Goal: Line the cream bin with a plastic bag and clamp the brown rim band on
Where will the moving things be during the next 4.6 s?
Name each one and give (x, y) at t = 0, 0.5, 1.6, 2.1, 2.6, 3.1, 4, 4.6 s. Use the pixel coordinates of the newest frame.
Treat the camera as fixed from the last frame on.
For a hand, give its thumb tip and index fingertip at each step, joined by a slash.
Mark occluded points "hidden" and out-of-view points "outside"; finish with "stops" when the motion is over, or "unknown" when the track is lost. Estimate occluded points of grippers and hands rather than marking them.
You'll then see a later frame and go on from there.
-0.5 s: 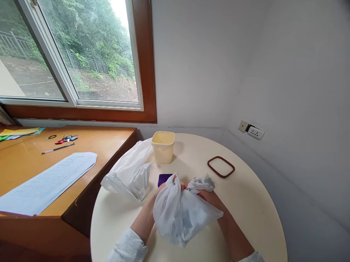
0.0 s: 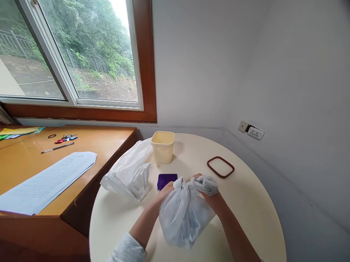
filled white plastic bag: (184, 212) (183, 214) (184, 215) (184, 211) (185, 213) (186, 211) (189, 205) (186, 202)
left hand: (184, 184)/(180, 192) (187, 185)/(185, 192) (189, 188)/(187, 193) (184, 182)/(187, 187) (189, 186)/(191, 178) (193, 195)/(195, 190) (185, 191)/(183, 188) (181, 189)/(182, 189)
right hand: (194, 186)/(190, 182) (191, 200)/(186, 197) (191, 199)/(187, 200) (190, 197)/(188, 199) (188, 195)/(186, 196) (197, 181)/(193, 179) (206, 178)/(212, 172) (188, 186)/(184, 187)

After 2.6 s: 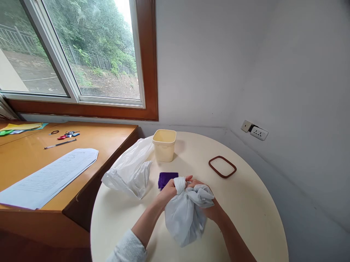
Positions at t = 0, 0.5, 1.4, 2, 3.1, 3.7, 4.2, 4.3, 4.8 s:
filled white plastic bag: (186, 213) (188, 211) (190, 204) (187, 202) (190, 204) (191, 200) (189, 199) stops
left hand: (190, 185)/(193, 178) (195, 195)/(196, 190) (187, 190)/(184, 187) (182, 188)/(183, 188) (186, 187)/(191, 190) (192, 189)/(193, 189) (191, 185)/(189, 189) (191, 186)/(188, 191) (189, 182)/(189, 188)
right hand: (190, 195)/(188, 195) (199, 181)/(195, 179) (209, 178)/(215, 171) (189, 186)/(185, 187) (191, 187)/(192, 190) (195, 182)/(194, 184) stops

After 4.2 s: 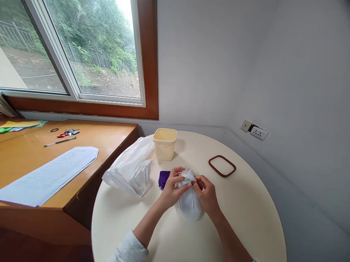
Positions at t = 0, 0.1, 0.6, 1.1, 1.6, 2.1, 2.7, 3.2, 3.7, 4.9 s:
filled white plastic bag: (189, 197) (189, 198) (189, 200) (190, 200) (186, 197) (184, 195) (181, 197) stops
left hand: (191, 184)/(190, 188) (191, 185)/(189, 190) (189, 180)/(189, 186) (185, 181)/(190, 186) (180, 172)/(183, 179) (176, 169)/(185, 169) (187, 178)/(186, 172) (180, 171)/(179, 169) (176, 169)/(176, 169) (183, 174)/(183, 174)
right hand: (194, 182)/(193, 184) (194, 181)/(193, 184) (195, 180)/(193, 182) (195, 180)/(193, 182) (194, 180)/(194, 186) (192, 180)/(191, 187) (184, 191)/(188, 176) (186, 188)/(184, 186) stops

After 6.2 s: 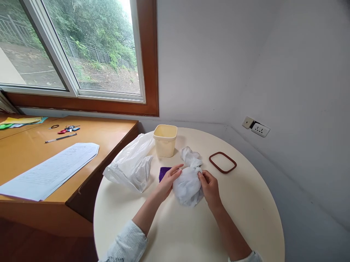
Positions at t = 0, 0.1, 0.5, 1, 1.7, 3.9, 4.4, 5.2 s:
filled white plastic bag: (188, 183) (191, 180) (194, 176) (192, 176) (193, 180) (201, 142) stops
purple cloth: (165, 173) (165, 173) (165, 173) (165, 173) (165, 173) (165, 173) (165, 173) (172, 175)
left hand: (182, 170)/(184, 165) (181, 170)/(184, 164) (189, 182)/(184, 161) (183, 171)/(187, 166) (178, 168)/(185, 166) (174, 167)/(176, 176) (173, 166)/(174, 176) (165, 150)/(158, 137)
right hand: (199, 173)/(198, 178) (202, 172)/(203, 179) (206, 170)/(207, 177) (202, 170)/(198, 168) (200, 172)/(196, 172) (195, 161)/(195, 157) (191, 168)/(187, 164) (173, 181)/(169, 179)

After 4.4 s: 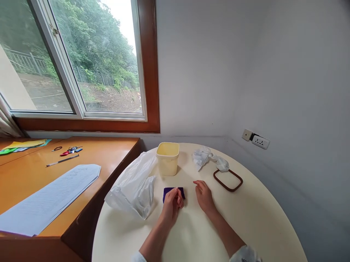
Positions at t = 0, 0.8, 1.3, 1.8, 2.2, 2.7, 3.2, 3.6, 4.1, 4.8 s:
cream plastic bin: (168, 159) (168, 159) (167, 159) (178, 171) (185, 181) (188, 188) (188, 193) (193, 201) (191, 205) (186, 198)
purple cloth: (172, 193) (177, 197) (189, 187) (197, 185) (207, 190) (227, 178) (182, 205) (181, 208) (176, 210) (174, 195)
left hand: (178, 187)/(180, 198) (170, 170)/(163, 156) (172, 167)/(168, 160) (177, 191)/(178, 187) (185, 203)/(184, 199) (187, 212)/(185, 208) (187, 221)/(187, 217) (188, 230)/(184, 223) (182, 223)/(177, 179) (182, 224)/(171, 178)
right hand: (197, 187)/(192, 183) (179, 204)/(174, 201) (194, 185)/(191, 184) (203, 183)/(198, 180) (211, 183)/(204, 180) (229, 174)/(226, 168) (199, 185)/(193, 180) (189, 209)/(186, 210) (182, 215)/(179, 213) (182, 207)/(180, 203)

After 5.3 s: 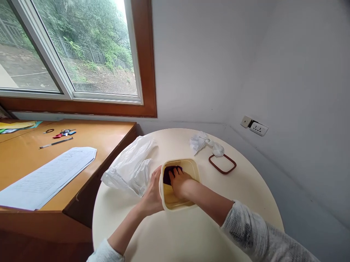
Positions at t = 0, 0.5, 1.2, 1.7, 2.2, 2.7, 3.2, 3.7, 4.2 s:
cream plastic bin: (179, 184) (178, 186) hidden hidden (183, 174) (182, 170) (184, 175) stops
purple cloth: (171, 174) (170, 182) (167, 196) (179, 196) (184, 185) (170, 182) (177, 186) (178, 174) (182, 181)
right hand: (178, 194)/(170, 172) (171, 203)/(171, 202) (177, 205)/(175, 208) (186, 218)/(173, 206) (188, 194)/(181, 191) (169, 185)/(167, 179) (179, 192)/(173, 197) (173, 187)/(171, 189) (183, 189)/(177, 190)

